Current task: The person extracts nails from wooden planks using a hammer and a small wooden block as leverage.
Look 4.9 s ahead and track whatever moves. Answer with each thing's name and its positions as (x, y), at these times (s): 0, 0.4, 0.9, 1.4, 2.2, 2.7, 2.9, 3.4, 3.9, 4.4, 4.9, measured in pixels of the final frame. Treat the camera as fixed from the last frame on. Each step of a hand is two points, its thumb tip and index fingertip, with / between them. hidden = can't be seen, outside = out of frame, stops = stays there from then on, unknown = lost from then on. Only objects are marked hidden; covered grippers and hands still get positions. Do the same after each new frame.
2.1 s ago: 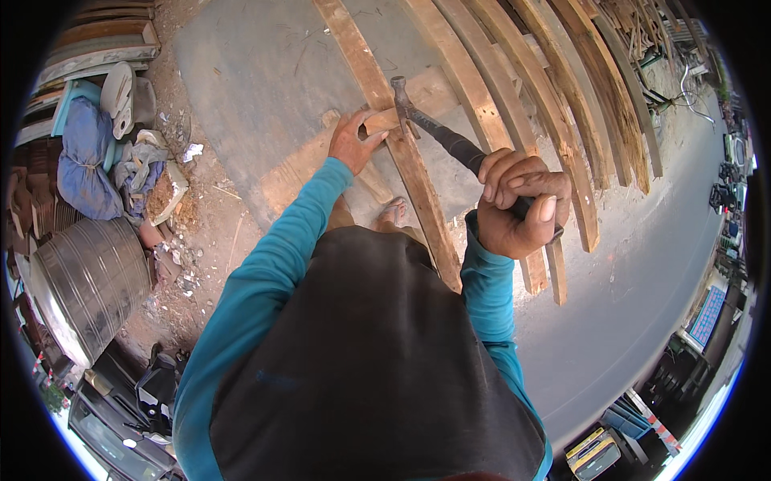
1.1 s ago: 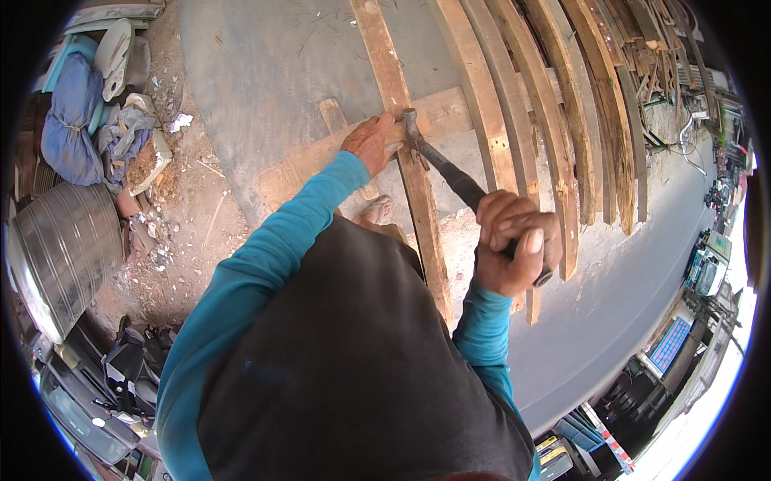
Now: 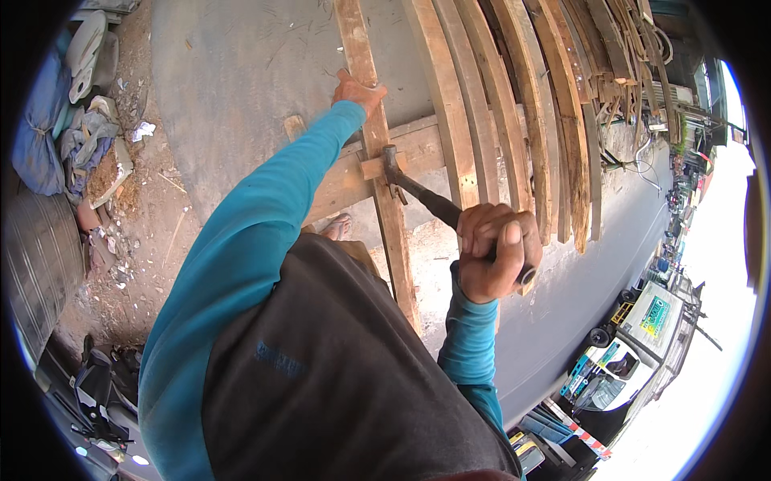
claw hammer with black handle: (441, 207) (430, 182) (435, 205) (442, 145) (437, 190) (440, 188) (409, 109) (426, 101) (413, 71) (366, 66) outside
small wooden block: (382, 166) (382, 166) (382, 166) (382, 166) (375, 149) (381, 147) (359, 141) (371, 134) (379, 139) (332, 96) outside
left hand: (386, 88)/(347, 74) (382, 78)/(342, 71) (390, 79)/(347, 71) (401, 75)/(360, 65) (371, 165)/(369, 141) (378, 162)/(381, 138) (364, 154)/(363, 129) (377, 146)/(376, 121) (383, 144)/(383, 121) (356, 124)/(360, 127) (272, 40)/(274, 52)
right hand: (516, 223)/(493, 238) (507, 172)/(485, 199) (520, 230)/(497, 248) (517, 92)/(497, 128) (515, 200)/(492, 222) (528, 201)/(505, 223) (454, 40)/(446, 68) (475, 21)/(468, 50) outside outside/(439, 14) outside

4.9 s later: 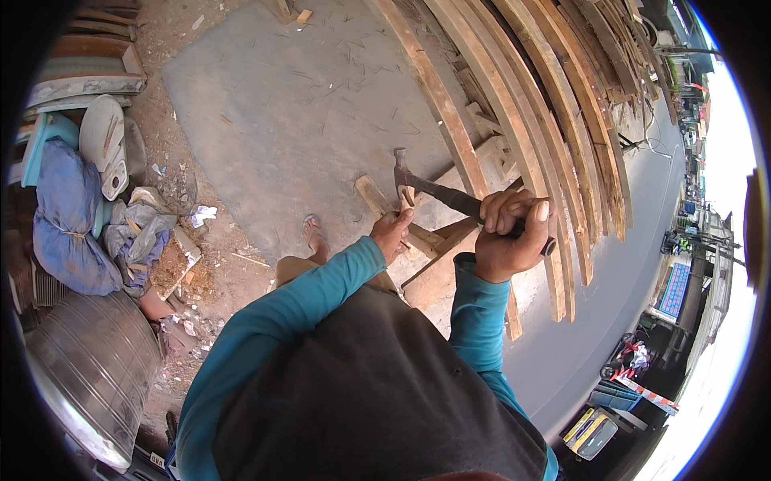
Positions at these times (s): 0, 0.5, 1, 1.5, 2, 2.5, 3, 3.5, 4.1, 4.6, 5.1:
claw hammer with black handle: (458, 201) (528, 157) (610, 66) outside outside outside outside outside outside outside outside
small wooden block: (406, 200) (407, 26) outside outside outside outside outside outside outside outside outside
left hand: (409, 210)/(408, 216) (386, 78)/(363, 82) outside outside outside outside outside outside stops
right hand: (545, 205)/(515, 216) (594, 166)/(570, 174) (610, 54)/(603, 59) outside outside outside outside outside outside outside outside

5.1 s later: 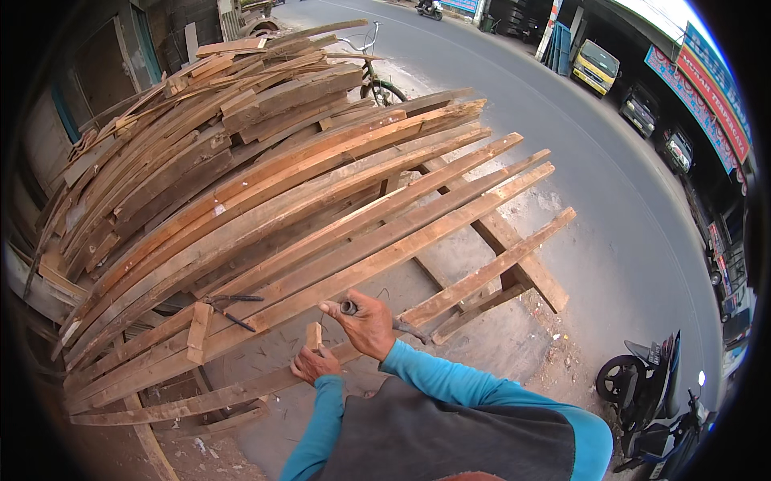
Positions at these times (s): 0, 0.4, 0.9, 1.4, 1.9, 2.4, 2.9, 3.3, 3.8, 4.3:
claw hammer with black handle: (388, 320) (423, 299) (514, 243) (535, 235) (508, 280) (475, 298) (398, 331) (389, 310) (399, 291) (429, 284)
small wooden block: (313, 337) (333, 333) (461, 312) (481, 300) (463, 314) (449, 318) (449, 318) hidden hidden hidden
left hand: (322, 347)/(310, 349) (329, 343)/(317, 347) (426, 343)/(408, 329) (452, 326)/(434, 323) (452, 327)/(442, 329) (447, 322)/(434, 331) (447, 311)/(435, 321) (446, 314)/(432, 322) (369, 323)/(366, 347) (379, 323)/(376, 348)
right hand: (327, 303)/(348, 311) (396, 293)/(408, 298) (503, 236)/(502, 248) (532, 225)/(527, 241) (530, 264)/(514, 270) (453, 278)/(458, 288) (372, 354)/(380, 338) (374, 326)/(370, 320) (398, 300)/(396, 301) (433, 290)/(429, 291)

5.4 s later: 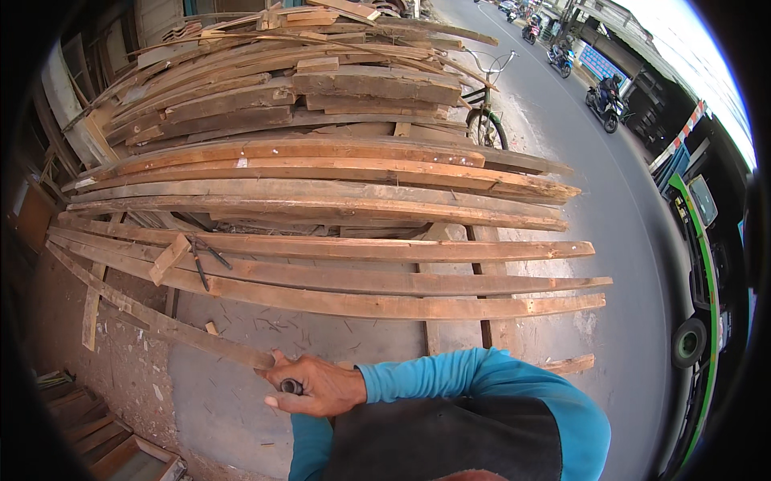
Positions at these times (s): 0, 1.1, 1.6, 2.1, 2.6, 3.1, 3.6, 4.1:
claw hammer with black handle: (296, 386) (328, 411) (369, 399) (342, 416) (423, 391) (428, 402) (321, 449) (187, 435)
small wooden block: hidden (337, 409) (337, 409) (335, 412) (348, 406) (346, 413) (257, 414) (172, 427)
left hand: (293, 363)/(278, 378) (284, 358)/(267, 379) (343, 389)/(312, 386) (358, 408)/(342, 398) (365, 405)/(348, 396) (349, 401)/(356, 389) (288, 390)/(281, 382) (206, 417)/(206, 413)
right hand: (278, 405)/(291, 398) (330, 405)/(352, 405) (397, 381)/(408, 379) (351, 394)/(366, 396) (480, 357)/(476, 370) (504, 369)/(495, 378) (334, 431)/(350, 436) (160, 408)/(181, 422)

